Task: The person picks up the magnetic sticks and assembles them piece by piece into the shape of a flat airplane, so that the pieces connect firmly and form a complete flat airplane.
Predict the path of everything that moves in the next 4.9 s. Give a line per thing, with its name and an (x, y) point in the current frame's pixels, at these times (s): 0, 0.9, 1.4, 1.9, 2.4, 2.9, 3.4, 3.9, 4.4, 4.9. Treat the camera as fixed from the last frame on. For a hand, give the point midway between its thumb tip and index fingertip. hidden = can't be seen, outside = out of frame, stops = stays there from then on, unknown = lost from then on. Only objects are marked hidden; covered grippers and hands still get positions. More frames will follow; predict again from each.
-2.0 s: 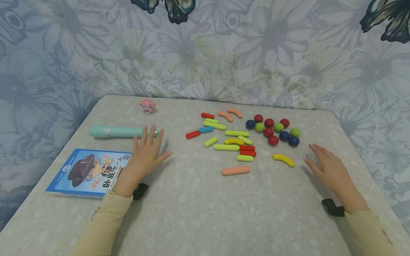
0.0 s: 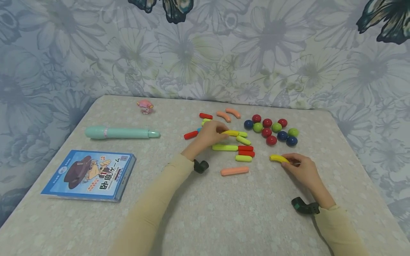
yellow curved magnetic stick: (230, 133) (206, 164) (207, 169) (205, 175) (202, 182) (200, 194) (195, 192) (190, 183) (190, 181) (199, 183)
yellow curved magnetic stick: (281, 159) (235, 162) (226, 166) (224, 167) (220, 170) (216, 177) (212, 172) (204, 162) (202, 160) (206, 159)
short red magnetic stick: (247, 154) (247, 154) (247, 154) (247, 154) (247, 154) (247, 154) (247, 154) (246, 154) (246, 153) (237, 154)
left hand: (224, 134) (201, 166) (203, 171) (204, 172) (203, 174) (206, 179) (201, 173) (193, 164) (191, 164) (196, 165)
right hand: (277, 159) (231, 164) (223, 169) (222, 171) (222, 174) (217, 178) (234, 161) (249, 153) (247, 155) (238, 157)

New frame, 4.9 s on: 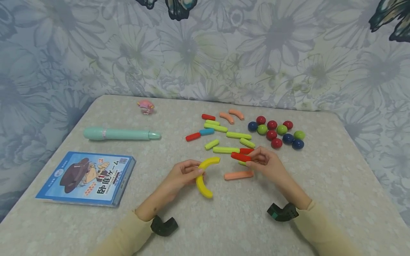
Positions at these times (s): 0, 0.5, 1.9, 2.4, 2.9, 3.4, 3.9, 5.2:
yellow curved magnetic stick: (202, 188) (202, 189) (198, 199) (197, 199) (197, 199) (196, 196) (197, 194) (189, 199)
yellow curved magnetic stick: (208, 162) (210, 164) (199, 173) (198, 172) (198, 172) (196, 170) (196, 169) (191, 170)
short red magnetic stick: (241, 157) (231, 165) (217, 169) (216, 168) (216, 167) (214, 164) (212, 161) (207, 167)
short red magnetic stick: (247, 151) (247, 151) (246, 152) (248, 153) (253, 150) (249, 167) (226, 193) (212, 202)
right hand: (242, 160) (232, 167) (242, 148) (237, 153) (241, 150) (238, 167) (216, 193) (214, 199)

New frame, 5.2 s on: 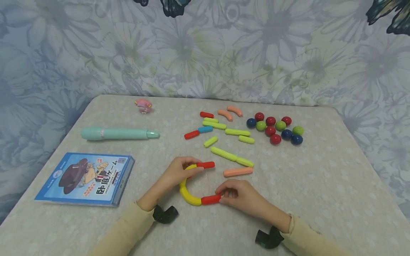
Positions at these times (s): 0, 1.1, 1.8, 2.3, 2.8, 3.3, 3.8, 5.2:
yellow curved magnetic stick: (188, 197) (187, 198) (188, 198) (187, 198) (188, 197) (181, 200) stops
short red magnetic stick: (211, 200) (211, 201) (211, 200) (211, 200) (211, 200) (204, 204) stops
red magnetic ball: (275, 139) (275, 139) (254, 137) (221, 161) (220, 162) (216, 165) stops
short lime green magnetic stick: (245, 162) (245, 162) (245, 162) (245, 162) (245, 162) (245, 162) (245, 162) (222, 148)
right hand: (213, 197) (271, 136) (248, 137) (216, 159) (215, 160) (216, 159) (224, 148) (217, 140)

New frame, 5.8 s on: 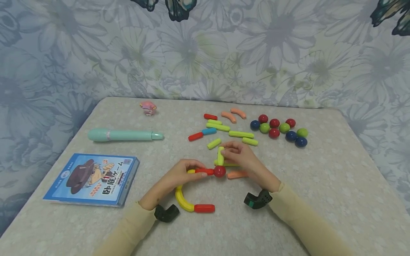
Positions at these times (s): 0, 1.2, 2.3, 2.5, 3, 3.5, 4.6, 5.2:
yellow curved magnetic stick: (188, 174) hidden hidden hidden hidden hidden (169, 188) (176, 181)
short red magnetic stick: (204, 171) (205, 178) hidden hidden hidden hidden (196, 177) (192, 177)
short red magnetic stick: (204, 208) (203, 204) (197, 202) stops
red magnetic ball: (220, 171) (217, 180) (208, 170) (208, 171) (207, 172) stops
short lime green magnetic stick: (221, 156) (218, 165) (208, 155) (207, 156) (207, 158) (208, 159) stops
dark blue magnetic ball: (291, 136) (291, 136) (291, 136) (291, 136) (291, 137) hidden (212, 145) (212, 146)
left hand: (203, 172) (212, 178) (203, 167) (203, 167) (203, 169) (203, 171) (200, 166) (207, 147)
right hand: (216, 149) (221, 147) (281, 125) (286, 119) (284, 135) unknown

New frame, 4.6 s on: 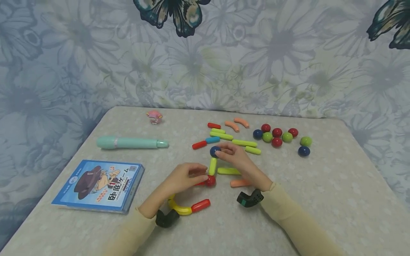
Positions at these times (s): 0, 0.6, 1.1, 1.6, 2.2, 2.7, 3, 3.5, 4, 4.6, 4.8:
yellow curved magnetic stick: (180, 210) (181, 211) (182, 213) (182, 213) (181, 215) (181, 216) (180, 216) (175, 218) (174, 219) (173, 222) (172, 222)
yellow curved magnetic stick: (173, 193) (180, 186) (183, 188) hidden hidden hidden hidden hidden hidden hidden hidden
short red magnetic stick: (200, 183) (196, 183) (198, 188) (198, 188) (197, 188) (196, 188) (196, 188) (190, 192) stops
short red magnetic stick: (201, 206) (201, 206) (201, 207) (201, 207) (200, 209) (200, 208) (200, 209) (195, 208) stops
red magnetic ball: (210, 181) (210, 181) (213, 189) (213, 189) (212, 188) (210, 188) (210, 188) (205, 190) (203, 188) (199, 188) (199, 188)
short lime green magnetic stick: (213, 166) (214, 167) (219, 176) (220, 176) (218, 174) (216, 173) (216, 173) (209, 175) (206, 173) (201, 173) (201, 172)
dark blue magnetic ball: (215, 151) (216, 152) (226, 164) (226, 163) (224, 161) (222, 160) (222, 160) (213, 159) (208, 155) (205, 159) (205, 160)
peach curved magnetic stick: (233, 125) (233, 125) (232, 125) (232, 125) (232, 127) (237, 143) (235, 152) (227, 150) (222, 151) (218, 150) (218, 150)
left hand: (203, 172) (210, 153) (215, 160) (220, 167) (219, 164) (216, 163) (216, 163) (215, 157) (211, 152) stops

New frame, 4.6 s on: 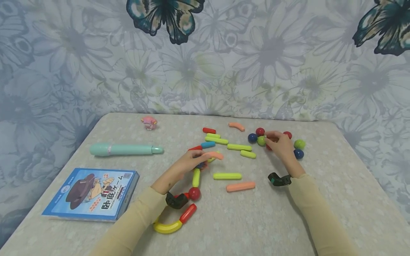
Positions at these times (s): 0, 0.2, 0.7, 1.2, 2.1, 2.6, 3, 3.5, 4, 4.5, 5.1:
yellow curved magnetic stick: hidden hidden hidden (160, 213) (160, 212) (161, 211) (160, 212) (160, 214) (160, 214) (160, 213) (164, 205)
red magnetic ball: (270, 146) (269, 146) (269, 149) (270, 153) (224, 158) (223, 156) (222, 158) (221, 157) (219, 155) (221, 156) (226, 160)
long lime green magnetic stick: (227, 176) (227, 176) (227, 176) (227, 176) (227, 176) (227, 176) (227, 174) (237, 160) (227, 173) (226, 177) (229, 180)
peach straight magnetic stick: (241, 187) (241, 187) (241, 187) (241, 187) (241, 187) (241, 187) (241, 187) (241, 187) (241, 189) (243, 191) (245, 195)
right hand: (260, 136) (258, 135) (260, 138) (259, 152) (216, 157) (218, 157) (218, 174) (232, 156) (222, 168) (220, 171) (223, 173)

